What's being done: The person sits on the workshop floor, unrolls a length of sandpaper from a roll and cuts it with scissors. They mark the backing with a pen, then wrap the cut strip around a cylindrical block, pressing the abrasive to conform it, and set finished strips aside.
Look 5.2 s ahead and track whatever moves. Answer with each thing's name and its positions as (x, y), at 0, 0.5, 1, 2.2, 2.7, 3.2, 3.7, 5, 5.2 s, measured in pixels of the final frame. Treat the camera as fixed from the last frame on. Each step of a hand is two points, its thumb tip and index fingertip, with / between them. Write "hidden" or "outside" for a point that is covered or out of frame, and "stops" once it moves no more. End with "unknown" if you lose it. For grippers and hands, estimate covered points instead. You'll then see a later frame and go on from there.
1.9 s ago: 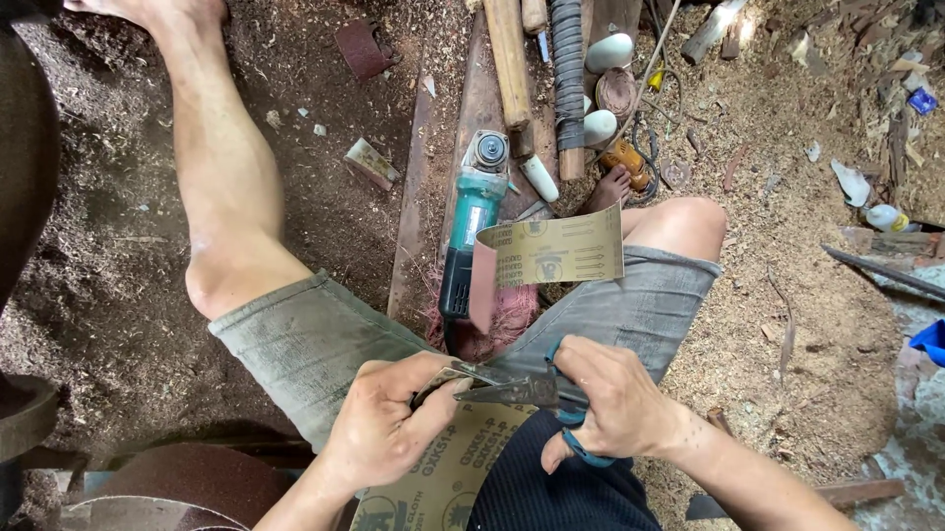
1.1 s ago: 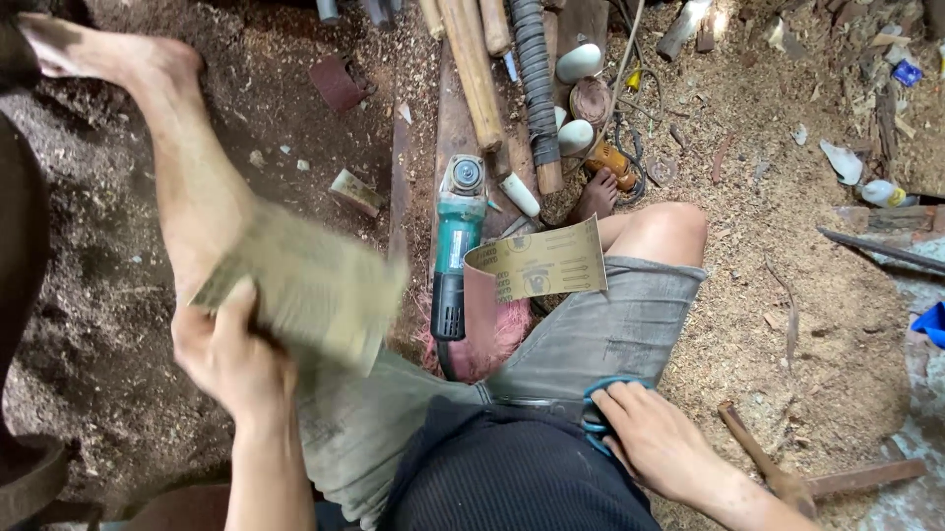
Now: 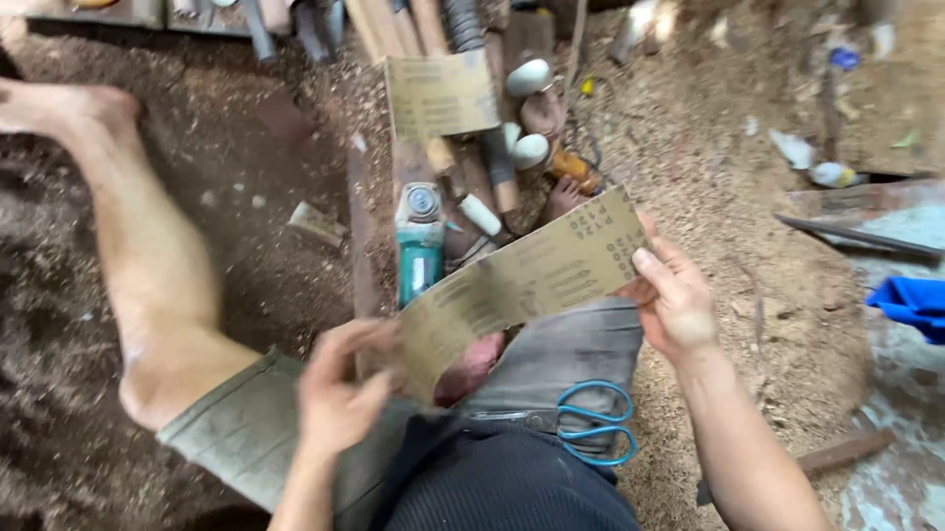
long sandpaper strip: (517, 283) (405, 304) (392, 273) (276, 482) (310, 446) (331, 423) (242, 488) (313, 481) (310, 476)
white cylindrical block: (480, 215) (480, 215) (480, 215) (480, 215) (480, 215) (470, 225) (406, 375) (325, 412) (313, 414)
left hand: (391, 373)/(383, 328) (186, 495)/(179, 452) (234, 442)/(209, 425) unknown
right hand: (640, 253)/(627, 217) (571, 261)/(565, 266) (500, 204)/(473, 185) (311, 474)/(294, 457) (530, 200)/(537, 193) (478, 240)/(480, 228) (436, 372)/(421, 324) (375, 428)/(370, 376) (368, 430)/(361, 385)

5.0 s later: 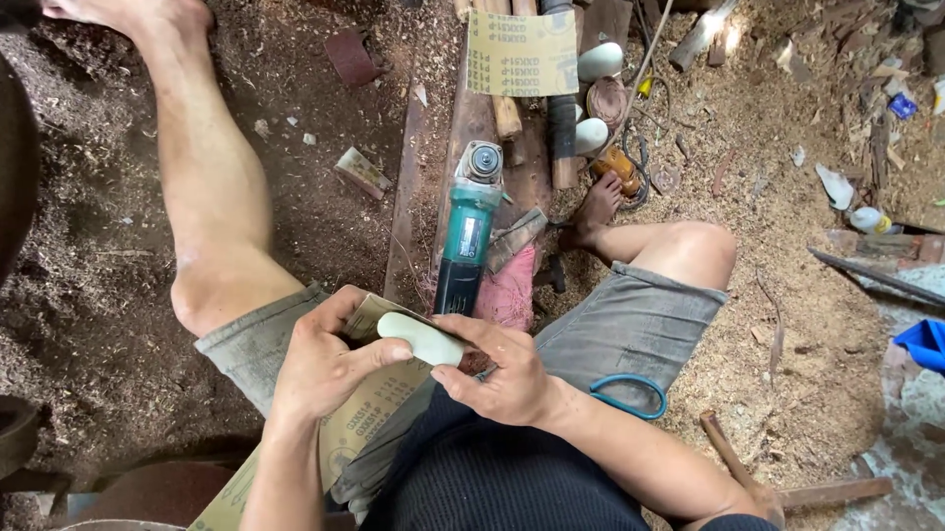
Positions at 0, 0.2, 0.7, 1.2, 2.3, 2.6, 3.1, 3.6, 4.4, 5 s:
long sandpaper strip: (351, 420) (352, 413) (336, 477) (306, 417) (241, 422) (189, 385) (219, 456) (364, 462) (208, 496) (342, 508)
white cylindrical block: (419, 339) (410, 339) (298, 365) (96, 284) (75, 337) (138, 350) (217, 367) (240, 390) (244, 383) (239, 423)
left hand: (409, 348)/(390, 316) (401, 351)/(385, 304) (343, 335)/(336, 282) (159, 270)/(129, 252) (114, 340)/(89, 298) (242, 356)/(212, 328) (290, 385)/(260, 371) (312, 413)/(289, 395) (300, 427)/(276, 397) (305, 434)/(279, 421)
right hand: (439, 371)/(441, 319) (431, 372)/(432, 326) (405, 333)/(375, 306) (214, 251)/(144, 183) (173, 321)/(121, 279) (262, 341)/(214, 322) (280, 379)/(245, 358) (314, 407)/(264, 386) (302, 409)/(272, 379) (298, 450)/(230, 443)

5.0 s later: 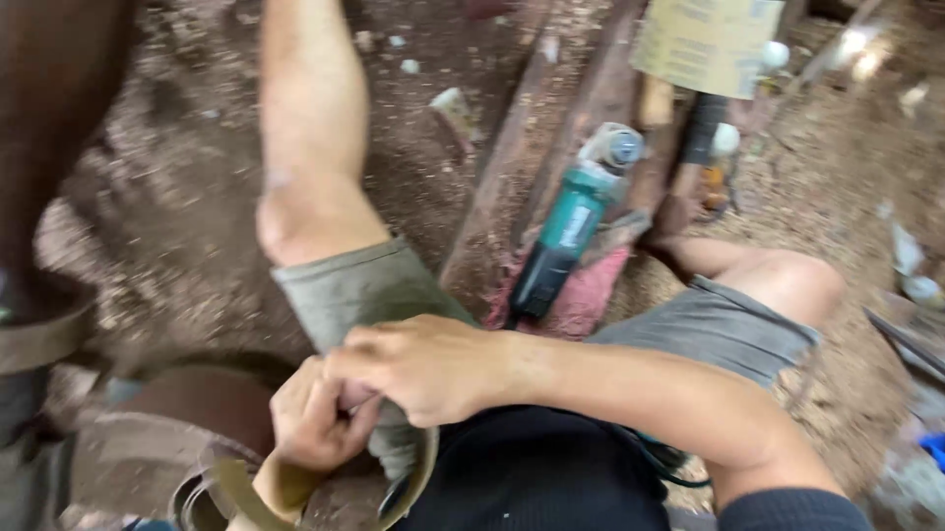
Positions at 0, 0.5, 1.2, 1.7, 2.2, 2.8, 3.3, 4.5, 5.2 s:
long sandpaper strip: (413, 472) (485, 498) (539, 522) (520, 500) (525, 500) (478, 440) (483, 393) (307, 321) (445, 243)
white cylindrical block: (374, 370) (389, 416) (423, 457) (410, 406) (410, 396) (360, 355) (337, 313) hidden hidden
left hand: (374, 383)/(355, 365) (401, 398)/(380, 385) (441, 452)/(425, 401) (421, 411)/(405, 369) (421, 392)/(407, 359) (378, 362)/(345, 321) (357, 329)/(313, 287) (344, 307)/(330, 277) (351, 313)/(343, 277)
right hand: (381, 403)/(321, 381) (435, 421)/(413, 405) (452, 461)/(455, 439) (428, 429)/(432, 400) (437, 405)/(462, 394) (437, 379)/(411, 367) (429, 337)/(375, 289) (611, 184)/(622, 162) (398, 302)/(384, 288)

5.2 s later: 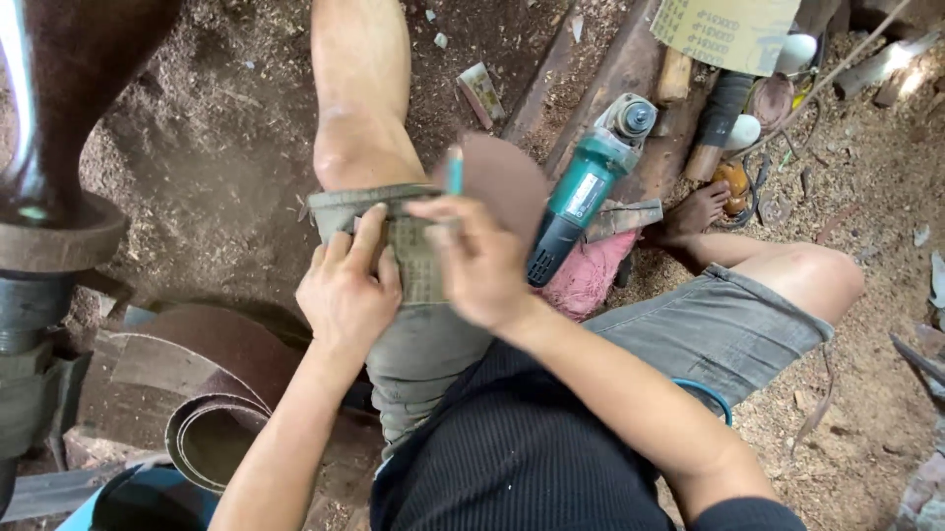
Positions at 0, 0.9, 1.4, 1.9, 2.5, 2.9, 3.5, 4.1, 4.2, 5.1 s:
long sandpaper strip: (480, 199) (511, 274) (514, 274) (516, 268) (514, 275) (544, 267) (572, 266) (562, 205) (556, 189) (587, 191)
white cylindrical block: hidden hidden hidden hidden (363, 242) (369, 248) (405, 265) (332, 282) (341, 273) (400, 318)
teal pencil: (455, 177) (417, 238) (399, 226) (398, 221) (398, 263) (467, 205) (455, 177) (412, 169) (411, 162) (770, 176)
left hand: (384, 257)/(380, 221) (361, 245)/(345, 201) (365, 244)/(355, 201) (368, 236)/(364, 198) (369, 238)/(365, 212) (371, 236)/(367, 207) (395, 274)/(335, 201) (340, 281)/(323, 254) (336, 263)/(328, 247) (417, 283)/(383, 239)
right hand: (433, 239)/(421, 224) (403, 257)/(403, 248) (398, 260)/(398, 251) (396, 267)/(395, 254) (395, 329)/(387, 312) (467, 232)/(462, 214) (435, 257)/(459, 213) (422, 247)/(441, 207) (421, 230)/(437, 197) (800, 221)/(766, 210)

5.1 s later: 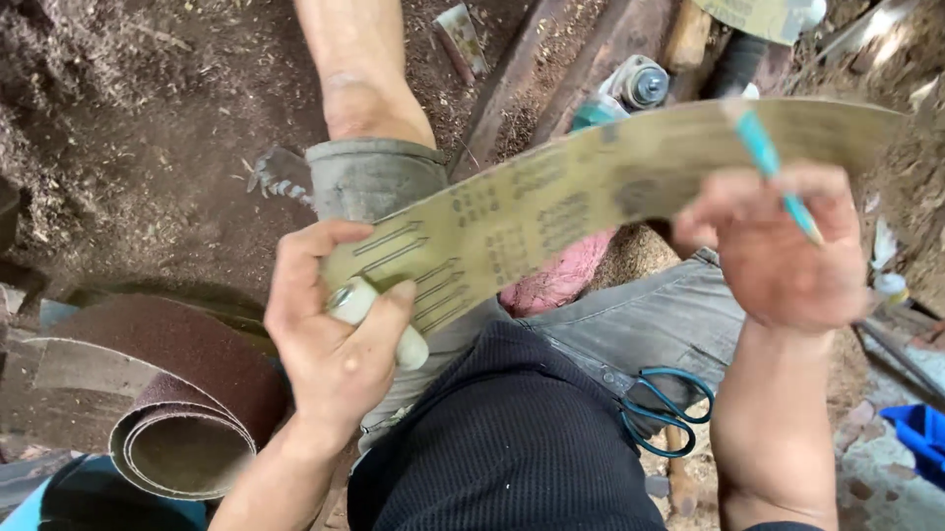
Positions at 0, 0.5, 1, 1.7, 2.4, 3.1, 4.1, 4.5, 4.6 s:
blue-handled scissors: (644, 401) (644, 401) (644, 401) (622, 408) (585, 458) (593, 451) (562, 400) (532, 376) (533, 376)
long sandpaper strip: (583, 184) (569, 167) (635, 199) (902, 222) (854, 349) (779, 425) (830, 349) (758, 117) (734, 96)
white cylindrical block: (378, 323) (368, 320) (354, 306) (407, 406) (374, 514) outside (399, 494) (402, 411) (402, 403)
teal pencil: (774, 171) (710, 168) hidden hidden (679, 191) stops
left hand: (396, 284)/(358, 235) (388, 284)/(342, 228) (367, 268)/(345, 207) (448, 330)/(343, 347) (432, 406)/(278, 441) (483, 426)/(377, 462) (463, 398)/(362, 399) (440, 355)/(376, 319) (438, 349)/(374, 309)
right hand: (808, 221)/(773, 209) (674, 207)/(677, 188) (663, 351)/(666, 329) (584, 424)/(613, 377) (528, 487)/(486, 330) (550, 476)/(506, 346) (501, 417)/(499, 349) (481, 399)/(467, 372) (493, 399)/(465, 363)

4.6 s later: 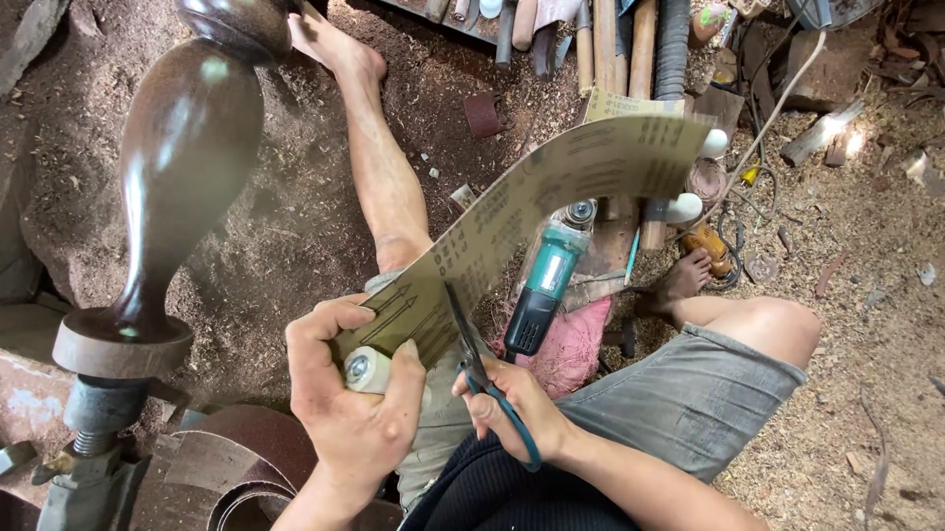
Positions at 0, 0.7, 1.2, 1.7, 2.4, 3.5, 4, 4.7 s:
blue-handled scissors: (477, 372) (492, 372) (493, 368) (507, 375) (602, 388) (623, 114) stops
long sandpaper strip: (534, 184) (608, 220) (596, 193) (674, 319) (439, 98) stops
white cylindrical block: (378, 373) (386, 381) (382, 378) (407, 397) (380, 358) (483, 327) (472, 339) (468, 355)
small sandpaper piece with arrows: hidden hidden hidden (440, 345) (398, 322) (502, 362) (492, 367) (482, 391)
left hand: (402, 345)/(356, 314) (405, 351)/(359, 320) (398, 348)/(348, 320) (430, 373)/(387, 341) (391, 331)/(341, 288) (524, 328)/(494, 254) (480, 361)/(457, 314) (456, 369)/(443, 338)
right hand: (469, 408)/(460, 397) (473, 400)/(484, 388) (467, 387)/(483, 384) (486, 378)/(475, 361) (577, 395)/(596, 361) (522, 357)/(500, 287) (491, 358)/(480, 315) (486, 373)/(473, 338)

